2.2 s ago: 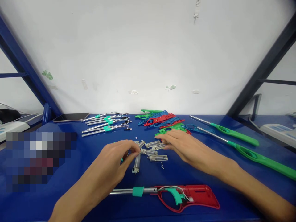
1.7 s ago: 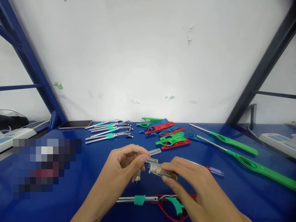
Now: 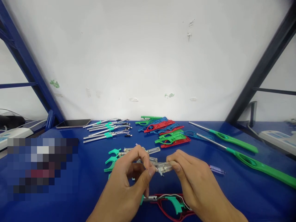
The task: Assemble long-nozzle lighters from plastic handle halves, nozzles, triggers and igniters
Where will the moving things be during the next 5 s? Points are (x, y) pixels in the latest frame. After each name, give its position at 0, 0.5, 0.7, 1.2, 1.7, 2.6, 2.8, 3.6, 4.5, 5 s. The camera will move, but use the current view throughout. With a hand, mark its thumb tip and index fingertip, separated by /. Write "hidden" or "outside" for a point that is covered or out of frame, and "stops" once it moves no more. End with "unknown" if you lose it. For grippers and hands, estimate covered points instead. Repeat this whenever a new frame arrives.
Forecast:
red lighter body with metal nozzle and teal trigger: (164, 202) (164, 202) (164, 202) (164, 202) (164, 202) (164, 202) (164, 202) (164, 202) (175, 204) (177, 205)
clear plastic fuel tank: (163, 166) (163, 167) (164, 167) (163, 168) (165, 165) (168, 170) (167, 167) (167, 168) (202, 189) (197, 209)
left hand: (162, 166)/(149, 174) (156, 161)/(137, 175) (154, 162)/(135, 180) (147, 166)/(129, 190) (158, 157)/(147, 166) (161, 163)/(164, 170) (162, 162)/(167, 169) (161, 162)/(165, 171) (167, 202)/(176, 202) (159, 199)/(170, 204)
right hand: (173, 162)/(168, 173) (171, 164)/(169, 175) (171, 163)/(169, 175) (169, 163)/(168, 175) (170, 163)/(170, 175) (168, 167)/(170, 191) (164, 170)/(170, 188) (168, 170)/(168, 188) (189, 193)/(190, 195) (189, 193)/(189, 206)

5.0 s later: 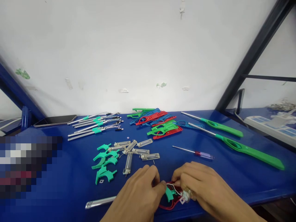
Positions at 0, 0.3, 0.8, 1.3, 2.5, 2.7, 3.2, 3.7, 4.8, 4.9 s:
red lighter body with metal nozzle and teal trigger: (168, 195) (168, 194) (168, 194) (167, 193) (167, 191) (168, 192) (168, 191) (168, 190) (166, 188) (166, 187)
clear plastic fuel tank: (187, 195) (187, 198) (185, 199) (185, 206) (185, 208) (185, 208) (186, 204) (187, 194) (187, 171) (184, 173)
left hand: (151, 190)/(162, 193) (150, 188)/(161, 195) (152, 187)/(160, 194) (151, 186)/(159, 194) (152, 185)/(159, 193) (150, 187)/(160, 193) (149, 187)/(160, 193) (148, 187)/(159, 194) (155, 182)/(167, 181) (156, 181)/(168, 180)

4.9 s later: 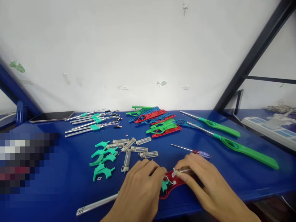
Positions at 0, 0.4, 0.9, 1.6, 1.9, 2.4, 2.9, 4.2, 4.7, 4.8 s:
clear plastic fuel tank: (182, 171) (180, 171) (180, 171) (179, 172) (179, 173) (179, 172) (180, 173) (177, 173) stops
left hand: (154, 179)/(166, 178) (156, 178)/(166, 177) (156, 180)/(166, 179) (157, 179)/(167, 180) (156, 178)/(167, 181) (153, 178)/(167, 178) (158, 178)/(167, 182) (159, 178)/(167, 181) (173, 187)/(171, 175) (170, 185)/(171, 177)
right hand: (180, 171)/(178, 174) (176, 172)/(173, 175) (176, 172)/(174, 175) (175, 176)/(172, 175) (175, 177)/(173, 178) (175, 175)/(173, 175) (178, 175)/(174, 176) (177, 175)/(173, 174) (179, 171)/(171, 174) (179, 172)/(172, 175)

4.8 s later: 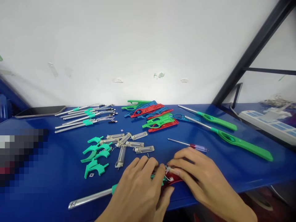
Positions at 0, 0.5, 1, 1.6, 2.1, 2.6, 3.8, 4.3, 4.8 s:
red lighter body with metal nozzle and teal trigger: (165, 181) (167, 180) (168, 181) (168, 180) (167, 181) (168, 182) (166, 180) (161, 181) (153, 183)
clear plastic fuel tank: (172, 169) (174, 172) (177, 171) (176, 172) (177, 173) (177, 175) (178, 177) (180, 177) (182, 176)
left hand: (166, 180)/(167, 172) (165, 180)/(167, 175) (168, 183)/(169, 174) (167, 184)/(169, 175) (167, 183)/(168, 180) (167, 185)/(168, 181) (164, 184)/(165, 189) (162, 190)/(168, 165) (121, 147)/(125, 149)
right hand: (175, 167)/(168, 170) (182, 174)/(171, 169) (183, 170)/(172, 170) (186, 173)/(171, 171) (186, 172)/(171, 170) (186, 174)/(169, 169) (182, 183)/(170, 173) (179, 182)/(174, 176) (182, 182)/(178, 174)

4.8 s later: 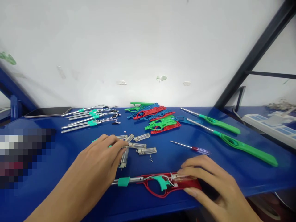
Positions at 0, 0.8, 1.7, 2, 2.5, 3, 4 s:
red handle cover half: (166, 128) (163, 128) (172, 129) (174, 160) (178, 191) (172, 184) (169, 184)
left hand: (125, 147)/(128, 150) (116, 146)/(121, 146) (125, 149)/(136, 139) (131, 159)/(151, 150) (142, 179)/(152, 168) (137, 182)/(147, 168) (132, 184)/(146, 173)
right hand: (184, 183)/(180, 176) (168, 133)/(166, 127) (173, 121)/(173, 123) (176, 138)/(172, 146) (190, 194)/(179, 176) (180, 189)/(173, 173) (178, 188)/(168, 173)

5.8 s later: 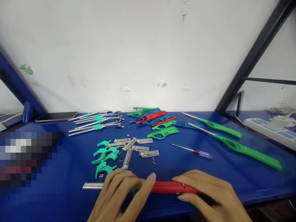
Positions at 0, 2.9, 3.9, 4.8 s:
screwdriver with red and purple handle: (193, 151) (193, 151) (196, 152) (185, 162)
right hand: (177, 194)/(172, 186) (190, 176)/(180, 167) (208, 155)/(205, 154) (195, 160)/(192, 162)

